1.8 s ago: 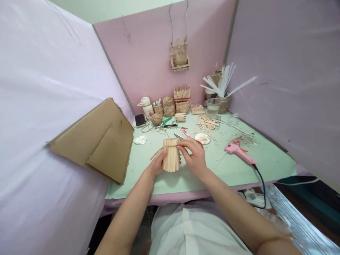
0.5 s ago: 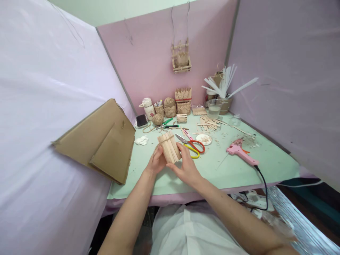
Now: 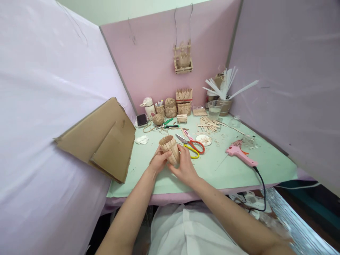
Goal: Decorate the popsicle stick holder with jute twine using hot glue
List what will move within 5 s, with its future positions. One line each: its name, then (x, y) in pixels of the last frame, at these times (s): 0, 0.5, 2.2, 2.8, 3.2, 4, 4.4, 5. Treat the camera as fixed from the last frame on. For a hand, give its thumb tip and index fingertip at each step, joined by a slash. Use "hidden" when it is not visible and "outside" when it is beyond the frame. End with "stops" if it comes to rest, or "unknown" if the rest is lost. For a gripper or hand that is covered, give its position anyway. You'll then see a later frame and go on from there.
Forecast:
strand of jute twine: (169, 147) (171, 151) (171, 150) (174, 152) (175, 152) (173, 153) stops
left hand: (172, 151)/(170, 140) (179, 154)/(170, 140) (177, 153)/(165, 139) (179, 155)/(168, 142) (177, 155)/(167, 142) (179, 153)/(168, 145) stops
right hand: (170, 163)/(177, 144) (174, 161)/(178, 141) (171, 151)/(174, 137) (175, 152)/(179, 143) (180, 150)/(182, 147) (179, 150)/(181, 149) (177, 152)/(177, 150) (177, 152)/(175, 149)

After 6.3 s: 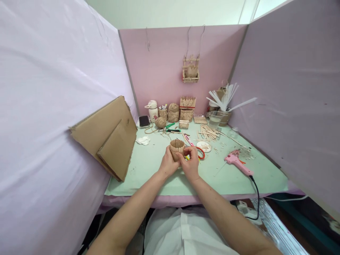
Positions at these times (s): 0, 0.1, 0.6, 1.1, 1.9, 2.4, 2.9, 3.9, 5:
popsicle stick holder: (177, 149) (177, 149) (180, 154) (175, 154) (179, 152) (179, 153) (169, 147) (174, 153) (172, 152)
strand of jute twine: (177, 152) (178, 152) (180, 150) (178, 146) (179, 152) (179, 152) (167, 138) (174, 155) (172, 154)
left hand: (183, 158)/(174, 147) (183, 158)/(175, 146) (179, 151)/(176, 150) (172, 144)/(172, 148) (180, 154)/(177, 142) (177, 150)/(174, 142) (162, 140)/(170, 143) (182, 157)/(173, 140) (180, 156)/(173, 143)
right hand: (179, 152)/(184, 152) (180, 152)/(185, 152) (183, 150)/(188, 150) (186, 150)/(189, 146) (182, 152)/(183, 139) (184, 152)/(186, 138) (174, 161)/(181, 140) (174, 160)/(178, 148) (171, 163)/(175, 150)

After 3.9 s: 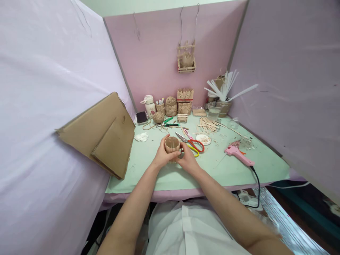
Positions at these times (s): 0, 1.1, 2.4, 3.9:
popsicle stick holder: (172, 148) (170, 147) (173, 144) (172, 138)
strand of jute twine: (172, 150) (170, 149) (175, 140) (173, 140)
left hand: (180, 153)/(171, 135) (178, 151)/(170, 138) (177, 151)/(177, 140) (178, 145)/(172, 133)
right hand: (172, 156)/(175, 143) (170, 159)/(173, 145) (180, 136)/(179, 139) (174, 140)/(175, 129)

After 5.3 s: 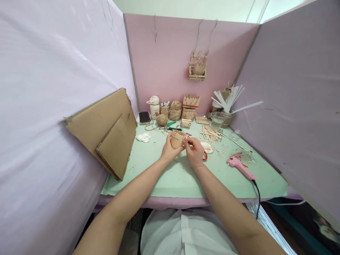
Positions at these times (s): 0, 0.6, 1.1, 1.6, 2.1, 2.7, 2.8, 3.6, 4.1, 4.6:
pink hot glue gun: (240, 166) (240, 166) (240, 166) (240, 166) (238, 161) (239, 163) (239, 161) (206, 152) stops
strand of jute twine: (179, 140) (180, 139) (181, 140) (177, 136) (170, 132) (173, 134) (174, 134) (180, 140) stops
left hand: (185, 146)/(174, 132) (185, 148)/(174, 134) (187, 150)/(175, 137) (183, 144)/(173, 134) (174, 136)/(171, 133) (177, 140)/(176, 136) (178, 141)/(177, 137) (185, 149)/(182, 138) stops
right hand: (185, 141)/(184, 141) (188, 141)/(185, 140) (188, 141)/(186, 141) (202, 141)/(201, 137) (229, 160)/(239, 157) (234, 164)/(241, 166) (234, 160)/(239, 163) (206, 157)/(200, 162) (205, 157)/(198, 162) (205, 158)/(197, 159)

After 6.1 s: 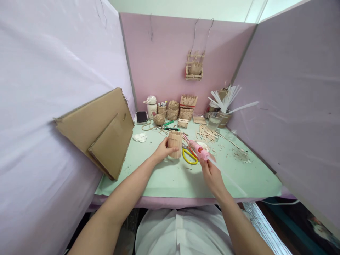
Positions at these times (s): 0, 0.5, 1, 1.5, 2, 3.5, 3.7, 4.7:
pink hot glue gun: (201, 152) (228, 159) (231, 162) stops
right hand: (202, 157)/(197, 156) (228, 160)/(234, 158) (188, 146)/(190, 140) (194, 141)/(193, 143) (184, 141)/(184, 143) (183, 141)/(182, 141) (184, 137)/(187, 136) (180, 139)/(185, 132)

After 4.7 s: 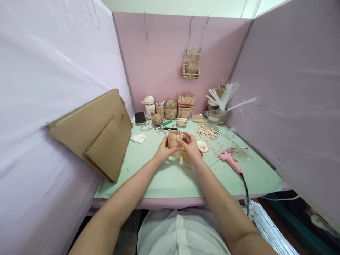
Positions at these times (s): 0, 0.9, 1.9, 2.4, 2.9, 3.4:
popsicle stick holder: (175, 142) (176, 144) (170, 141) (170, 145) (167, 139) (173, 141)
strand of jute twine: (175, 140) (177, 138) (169, 132) (170, 137) (166, 137) (173, 145)
left hand: (180, 148)/(175, 137) (178, 146)/(176, 137) (167, 139)/(176, 138) (165, 136)/(176, 139) (167, 137)/(165, 132) (177, 150)/(167, 133)
right hand: (178, 139)/(183, 132) (184, 137)/(182, 133) (181, 141)/(180, 136) (178, 147)/(177, 136) (171, 151)/(175, 137) (179, 150)/(177, 139)

